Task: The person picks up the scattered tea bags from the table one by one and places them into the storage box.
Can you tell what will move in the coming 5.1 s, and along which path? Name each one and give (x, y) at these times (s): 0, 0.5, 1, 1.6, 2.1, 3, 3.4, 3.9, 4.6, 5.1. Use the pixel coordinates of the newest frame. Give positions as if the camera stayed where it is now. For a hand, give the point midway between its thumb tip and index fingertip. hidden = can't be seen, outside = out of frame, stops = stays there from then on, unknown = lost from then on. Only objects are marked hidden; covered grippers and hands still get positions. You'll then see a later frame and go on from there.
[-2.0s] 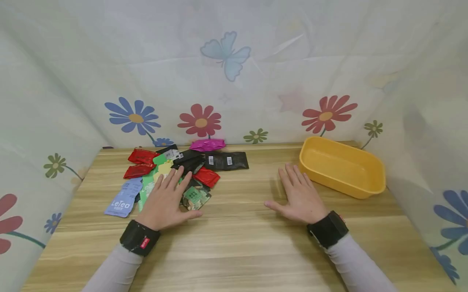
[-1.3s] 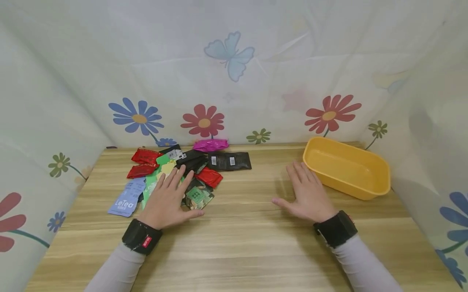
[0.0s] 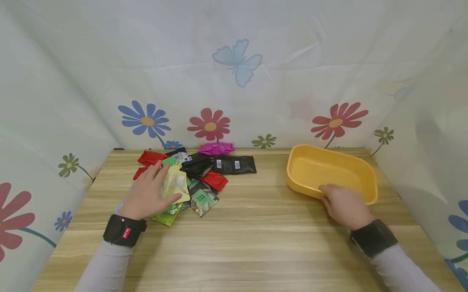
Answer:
yellow plastic storage box: (332, 174) (289, 192) (280, 200) (279, 202) (277, 208) (258, 224) (253, 226) stops
blue LeTea pouch: (138, 197) (138, 197) (141, 193) (140, 193) (138, 194) (135, 196) (133, 198) (132, 198) (210, 181) (260, 192)
left hand: (181, 178) (156, 182) (147, 190) (147, 190) (146, 190) (140, 195) (138, 201) (136, 202) (208, 186) (253, 192)
right hand: (322, 196) (289, 217) (277, 226) (284, 181) (291, 183) (291, 232) (286, 222) (282, 208) (275, 201) (274, 201)

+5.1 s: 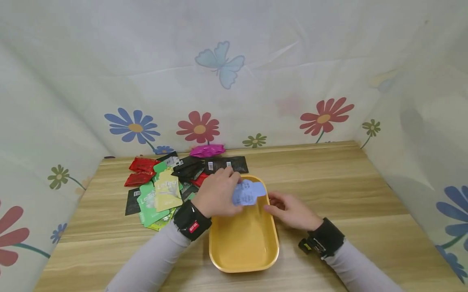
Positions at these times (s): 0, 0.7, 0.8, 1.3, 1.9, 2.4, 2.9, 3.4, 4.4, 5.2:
blue LeTea pouch: (247, 193) (235, 203) stops
pale yellow LeTea pouch: (167, 192) (169, 186) (169, 185) (170, 179) (168, 180) (182, 175) (236, 205) (244, 220) (232, 226) (232, 226)
left hand: (244, 193) (189, 171) (182, 173) (176, 183) (171, 184) (187, 178) (237, 204) (248, 219) (181, 186) (159, 196)

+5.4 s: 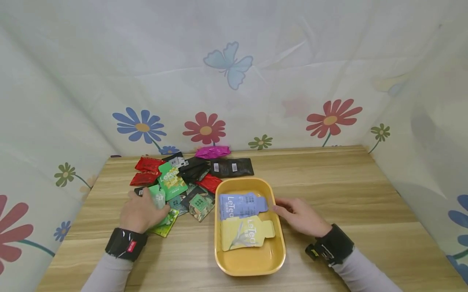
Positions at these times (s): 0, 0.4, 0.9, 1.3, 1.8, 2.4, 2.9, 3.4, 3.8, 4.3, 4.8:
light green LeTea pouch with white flowers: (157, 198) (173, 196) (222, 209) (256, 232) (259, 244) (248, 245) stops
green LeTea pouch with yellow flowers: (172, 182) (172, 182) (172, 182) (172, 182) (172, 182) (172, 182) (172, 182) (171, 174) (171, 175) (168, 176) (197, 174)
left hand: (163, 197) (177, 195) (225, 206) (259, 230) (271, 238) (221, 181) (186, 173) (181, 179) (181, 181) (175, 182) (199, 179)

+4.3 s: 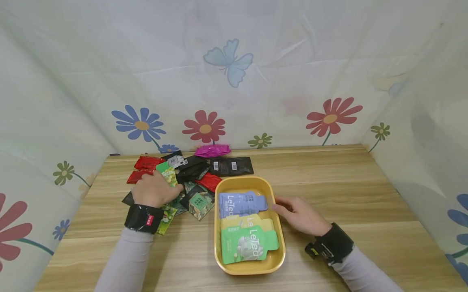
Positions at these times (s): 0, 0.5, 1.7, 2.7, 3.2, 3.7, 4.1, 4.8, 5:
green LeTea pouch with yellow flowers: (167, 175) (197, 173) (255, 246) (248, 245) stops
magenta tea packet: (213, 150) (213, 150) (213, 150) (213, 150) (213, 150) (223, 152) (225, 152) (246, 166) (252, 182)
left hand: (175, 181) (199, 178) (260, 239) (227, 173) (225, 153) (222, 153) (222, 153) (242, 167) (248, 180)

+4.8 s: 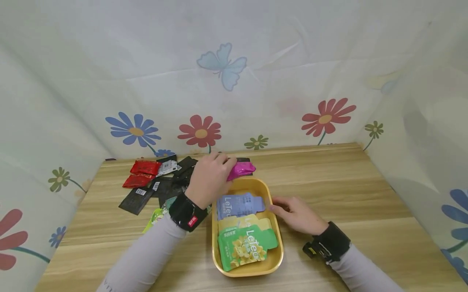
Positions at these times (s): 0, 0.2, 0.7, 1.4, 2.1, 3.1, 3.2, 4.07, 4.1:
magenta tea packet: (240, 170) (246, 186) (243, 211) (240, 208) stops
red tea packet: (137, 181) (137, 181) (137, 181) (137, 178) (138, 176) (136, 175) (138, 172) (222, 212) (224, 215)
left hand: (238, 169) (243, 182) (245, 195) (168, 160) (147, 175) (143, 176) (145, 172) (231, 210) (233, 213)

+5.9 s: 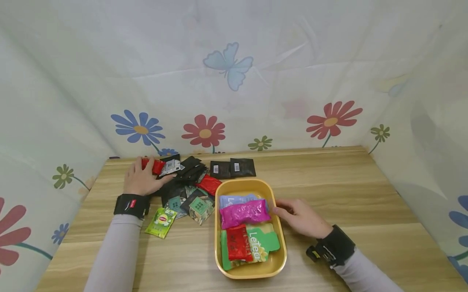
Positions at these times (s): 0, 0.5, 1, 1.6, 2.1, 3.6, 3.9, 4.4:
red tea packet: (152, 166) (151, 169) (150, 170) (185, 165) (246, 209) (261, 248) stops
left hand: (168, 165) (162, 168) (156, 170) (191, 164) (251, 205) (216, 178) (217, 184) (216, 185)

